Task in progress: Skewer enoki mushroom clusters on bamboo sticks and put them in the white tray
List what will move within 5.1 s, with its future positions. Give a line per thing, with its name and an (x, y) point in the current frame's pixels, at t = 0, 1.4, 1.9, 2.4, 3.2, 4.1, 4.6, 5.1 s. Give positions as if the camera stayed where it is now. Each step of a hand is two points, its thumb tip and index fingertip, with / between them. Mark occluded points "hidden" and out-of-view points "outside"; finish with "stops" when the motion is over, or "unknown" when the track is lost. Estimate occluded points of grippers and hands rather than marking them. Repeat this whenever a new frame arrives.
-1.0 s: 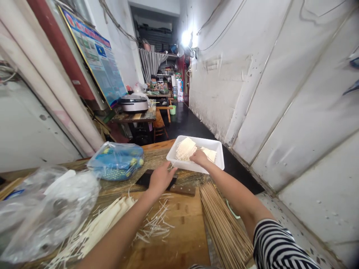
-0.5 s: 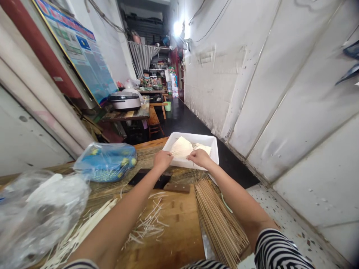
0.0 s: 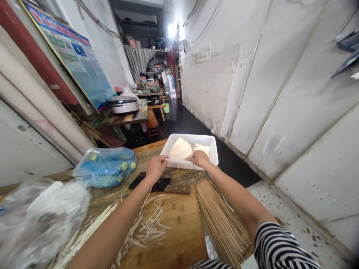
thin bamboo stick: hidden hidden hidden hidden hidden (186, 223) (182, 232) (162, 233)
enoki mushroom cluster: hidden hidden hidden hidden hidden (102, 229) (105, 228) (88, 248)
left hand: (168, 161)/(169, 157) (167, 221)/(166, 226) (138, 244)/(143, 230) outside/(124, 255) outside/(79, 258) unknown
right hand: (190, 157)/(193, 158) (187, 145)/(189, 143) unknown

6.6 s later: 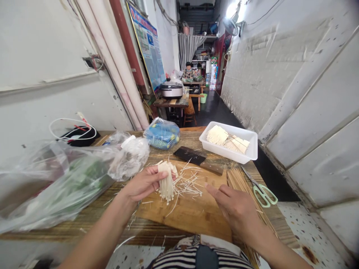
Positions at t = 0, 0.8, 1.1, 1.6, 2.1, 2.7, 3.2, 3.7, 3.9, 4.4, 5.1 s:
thin bamboo stick: (203, 186) (203, 183) (203, 180) (206, 180) (205, 177) (207, 178) (205, 177) (204, 176) (202, 178) (211, 176) (210, 181)
enoki mushroom cluster: (166, 181) (170, 181) (172, 179) (181, 182) (187, 181) (190, 184) (193, 184) (188, 181) (188, 183) (199, 181) (200, 185)
left hand: (168, 173)/(172, 174) (175, 174)/(179, 175) (178, 173)/(181, 173) (187, 176)/(188, 178) (188, 174)/(193, 170) (191, 177)/(195, 181) (194, 179)/(200, 178) (189, 173)/(191, 181) (190, 175)/(192, 184) (163, 157)/(164, 155) (159, 166)/(160, 165)
right hand: (219, 195)/(206, 186) (220, 192)/(207, 185) (219, 190)/(207, 184) (215, 185)/(203, 180) (216, 183)/(206, 179) (216, 181)/(205, 179) (213, 179)/(204, 179) (208, 178)/(204, 178) (206, 179)/(201, 181) (212, 178)/(207, 177) (211, 182)/(208, 182)

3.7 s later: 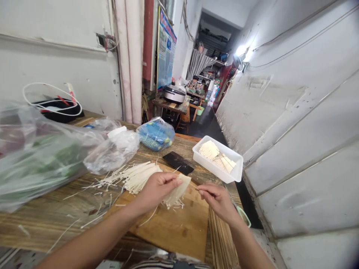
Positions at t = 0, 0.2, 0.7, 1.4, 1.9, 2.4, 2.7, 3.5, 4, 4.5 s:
thin bamboo stick: (195, 188) (193, 189) (200, 188) (197, 193) (194, 190) (187, 185) (192, 184) (199, 184) (200, 183) (204, 180)
enoki mushroom cluster: (178, 190) (176, 192) (187, 191) (186, 195) (183, 192) (176, 187) (183, 187) (191, 189) stops
enoki mushroom cluster: hidden hidden (139, 170) (132, 168) (123, 167) (136, 165) (161, 172) (172, 171) (175, 174) (181, 173)
left hand: (183, 182)/(182, 190) (183, 184)/(181, 194) (154, 157)/(154, 156) (145, 167)/(145, 165) (135, 165)/(135, 164) (139, 158)/(142, 157) (164, 166)/(165, 165) (174, 168)/(175, 167) (179, 173)/(179, 170) (183, 170)/(187, 162)
right hand: (199, 190)/(194, 190) (197, 191)/(191, 192) (201, 191)/(196, 189) (199, 195)/(195, 194) (198, 192)/(192, 192) (192, 188)/(184, 188) (197, 188)/(188, 188) (204, 189)/(195, 189) (205, 186)/(197, 187) (208, 184)/(199, 183)

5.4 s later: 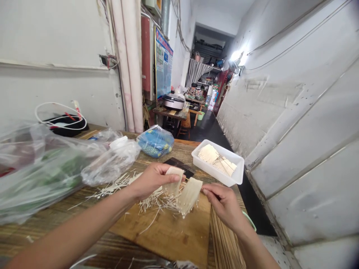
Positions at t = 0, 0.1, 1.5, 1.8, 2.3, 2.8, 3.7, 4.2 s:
enoki mushroom cluster: (190, 195) (190, 196) (194, 198) stops
right hand: (205, 191)/(196, 190) (206, 193)/(197, 191) (209, 194)/(199, 193) (209, 194)/(200, 194) (210, 192)/(202, 196) (211, 193)/(202, 196) (208, 190)/(200, 193) (210, 189)/(203, 191)

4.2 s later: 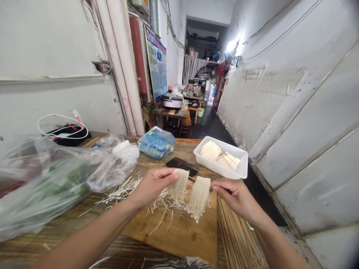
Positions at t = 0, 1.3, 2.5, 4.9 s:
thin bamboo stick: (205, 184) (200, 181) (197, 183) (240, 154)
enoki mushroom cluster: (199, 197) (190, 188) (190, 188) (232, 144)
enoki mushroom cluster: (179, 183) (180, 182) (178, 181) (228, 138)
left hand: (181, 176)/(186, 171) (185, 176)/(188, 164) (187, 181)/(187, 171) (152, 192)/(153, 188)
right hand: (213, 187)/(207, 189) (202, 183)/(197, 186) (205, 185)/(200, 187) (238, 148)/(236, 151)

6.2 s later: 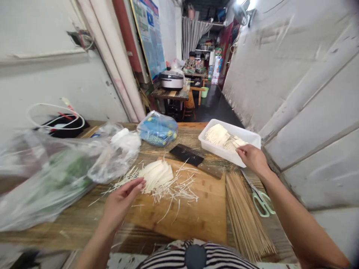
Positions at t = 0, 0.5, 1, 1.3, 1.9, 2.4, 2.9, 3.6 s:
thin bamboo stick: hidden hidden hidden (248, 191) (238, 186) (171, 165) (162, 165) (183, 177)
enoki mushroom cluster: (151, 172) (151, 172) (151, 172) (150, 173) (151, 173) (150, 174) (143, 178) (124, 192)
left hand: (143, 184)/(143, 178) (157, 159)/(157, 158) (159, 162)/(159, 159) (157, 165)/(160, 162) (160, 169)/(162, 165) (160, 171)/(161, 167) (150, 175)/(156, 170) (135, 177)/(142, 171)
right hand: (236, 151)/(236, 153) (248, 199)/(248, 205) (248, 199)/(249, 207) (250, 197)/(252, 203) (237, 197)/(237, 196) (160, 180)/(162, 181) (153, 179)/(152, 182) (204, 190)/(187, 176)

